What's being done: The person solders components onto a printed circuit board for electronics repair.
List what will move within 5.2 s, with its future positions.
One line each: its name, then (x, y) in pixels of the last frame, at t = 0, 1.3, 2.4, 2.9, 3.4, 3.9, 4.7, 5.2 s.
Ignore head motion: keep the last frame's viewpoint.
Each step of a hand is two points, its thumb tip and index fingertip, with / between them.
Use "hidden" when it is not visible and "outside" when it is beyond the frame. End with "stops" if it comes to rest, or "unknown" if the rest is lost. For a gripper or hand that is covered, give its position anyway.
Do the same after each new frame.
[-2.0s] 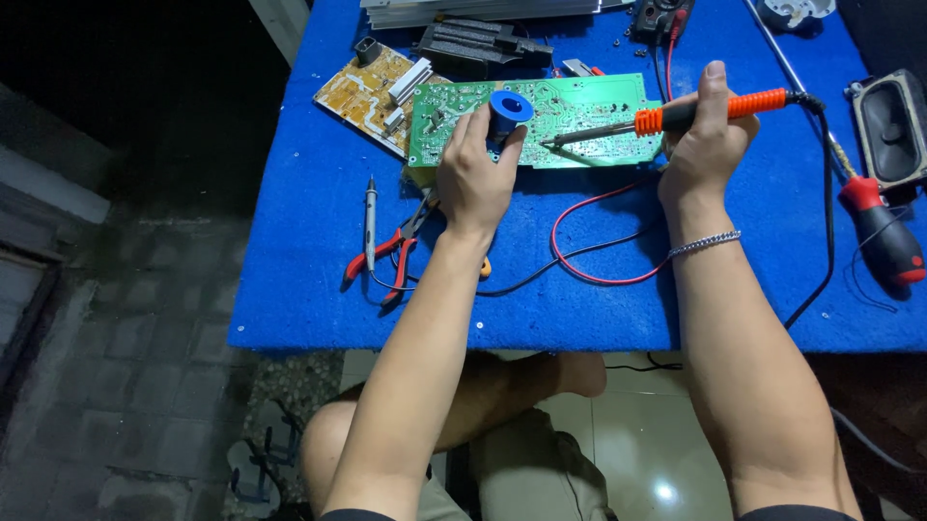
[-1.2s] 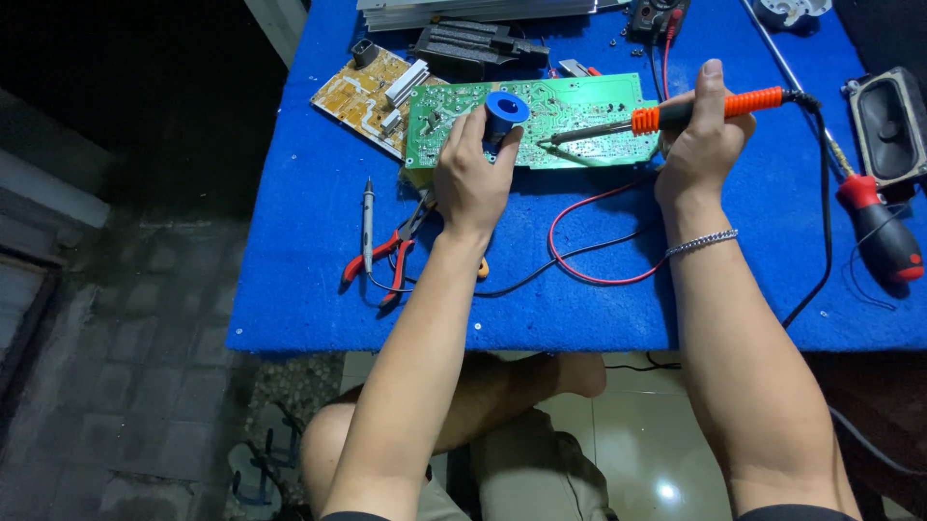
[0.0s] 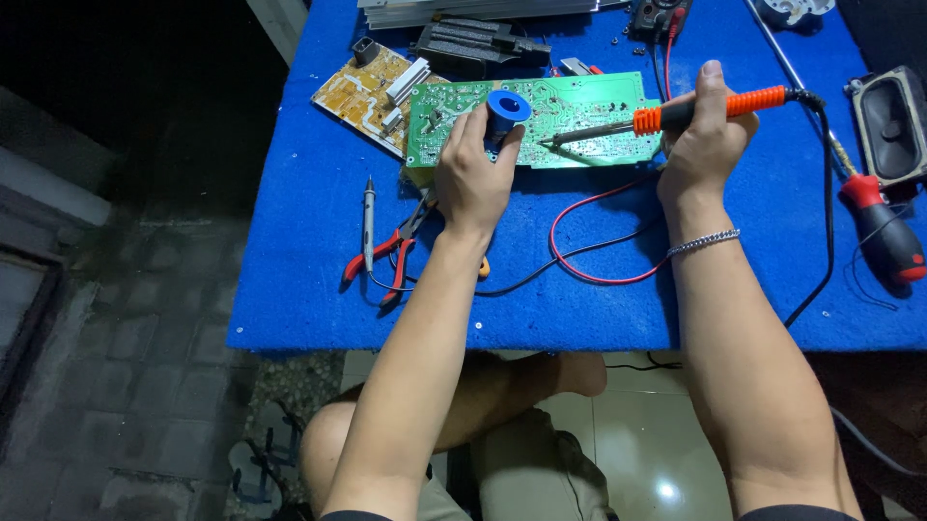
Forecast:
orange and black soldering iron: (668, 117) (874, 30) (582, 86) (626, 82) (655, 72) (661, 59) (723, 29) (703, 41)
blue solder wire spool: (504, 114) (481, 124) (310, 178) stops
long green circuit board: (532, 122) (532, 122) (530, 130) (553, 106) (561, 100) (567, 101) (572, 82) (565, 79)
gray multimeter probe: (368, 223) (368, 223) (366, 224) (526, 149) (520, 147) (526, 135) (539, 129) (546, 104)
left hand: (520, 130)/(497, 104) (504, 129)/(448, 87) (379, 234)/(360, 223) (518, 166)/(512, 151) (514, 159)/(508, 141) (524, 144)/(518, 119) (534, 143)/(531, 112) (540, 121)/(537, 93)
right hand: (716, 65)/(674, 114) outside/(877, 26) (570, 143)/(563, 87) (604, 107)/(619, 44) (630, 91)/(647, 44) (628, 82)/(655, 31) (673, 38)/outside (658, 44)/outside

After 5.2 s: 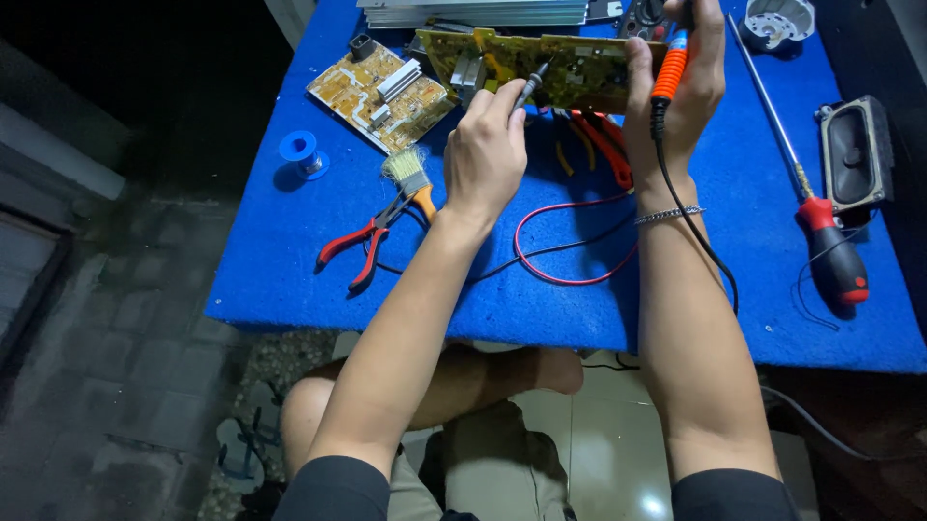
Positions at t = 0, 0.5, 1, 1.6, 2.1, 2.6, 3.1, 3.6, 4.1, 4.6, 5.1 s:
orange and black soldering iron: (678, 39) (676, 43) (661, 50) (658, 49) (641, 55) (621, 74) (669, 75) (670, 91) (666, 94) stops
long green circuit board: (547, 69) (547, 72) (535, 78) (535, 77) (530, 88) (518, 93) (530, 95) stops
gray multimeter probe: (524, 91) (519, 91) (516, 110) (500, 89) (488, 101) (486, 119) (493, 121) stops
left hand: (522, 109)/(521, 81) (510, 106)/(514, 81) (506, 126)/(508, 105) (490, 103)/(493, 82) (475, 111)/(485, 93) (480, 131)/(489, 114) (484, 137)/(494, 118) stops
right hand: (638, 41)/outside (635, 47)/outside (620, 61)/(660, 5) (618, 57)/(657, 3) (605, 97)/(630, 19) (590, 107)/(606, 44) (699, 45)/(668, 61) (696, 59)/(673, 81) (692, 62)/(669, 84) stops

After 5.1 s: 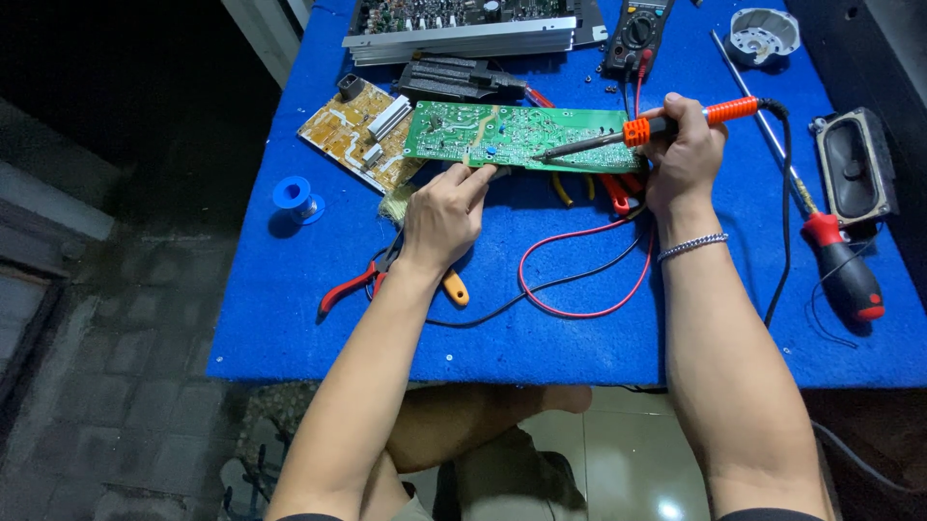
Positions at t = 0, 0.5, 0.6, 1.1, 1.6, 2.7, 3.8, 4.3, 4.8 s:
orange and black soldering iron: (655, 129) (659, 125) (656, 126) (655, 127) (654, 128) (656, 127) (612, 130) (670, 142) hidden
gray multimeter probe: (500, 172) (501, 173) (501, 172) (500, 174) (500, 174) (503, 174) (495, 157) (495, 145) (498, 141)
left hand: (485, 187)/(492, 166) (485, 187)/(492, 168) (486, 187)/(493, 168) (485, 188)/(492, 169) (486, 188)/(493, 169) (488, 189)/(495, 167) (485, 170)/(489, 149) (488, 157)/(491, 132) (485, 151)/(491, 131)
right hand: (678, 97)/(659, 111) (684, 95)/(668, 111) (678, 96)/(664, 107) (676, 97)/(664, 109) (674, 96)/(659, 113) (673, 98)/(659, 114) (592, 150)/(588, 124) (622, 139)/(619, 134) unknown

